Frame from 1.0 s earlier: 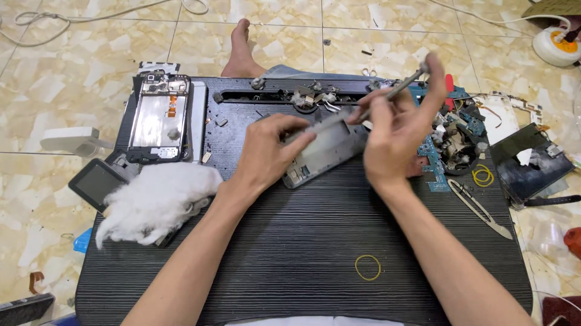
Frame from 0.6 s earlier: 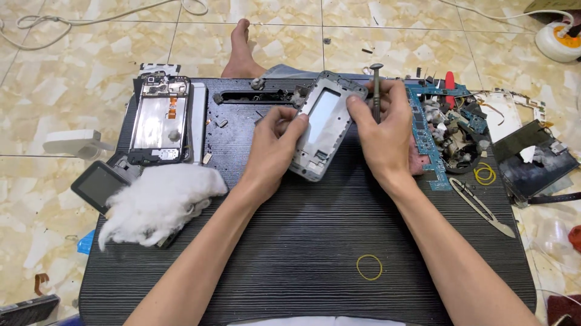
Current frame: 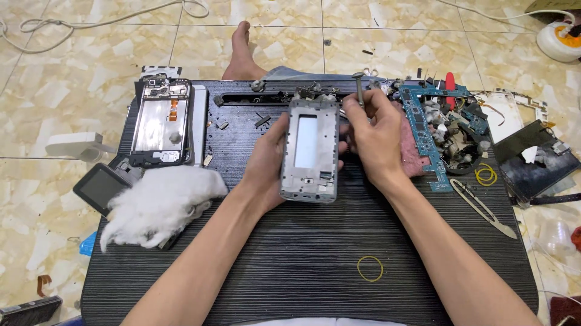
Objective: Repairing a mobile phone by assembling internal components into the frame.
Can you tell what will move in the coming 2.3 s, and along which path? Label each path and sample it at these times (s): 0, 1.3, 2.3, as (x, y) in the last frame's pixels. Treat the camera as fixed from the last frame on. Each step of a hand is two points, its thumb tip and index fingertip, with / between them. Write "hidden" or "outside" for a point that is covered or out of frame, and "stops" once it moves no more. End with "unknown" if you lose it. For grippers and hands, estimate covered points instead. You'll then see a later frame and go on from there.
gray phone frame: (310, 150) (243, 120) (244, 118)
silver precision screwdriver: (360, 98) (333, 139) (314, 168)
left hand: (294, 111)/(332, 114) (196, 108)/(243, 84) (194, 102)/(250, 87)
right hand: (346, 103)/(345, 102) (306, 140)/(314, 143) (287, 164)/(293, 174)

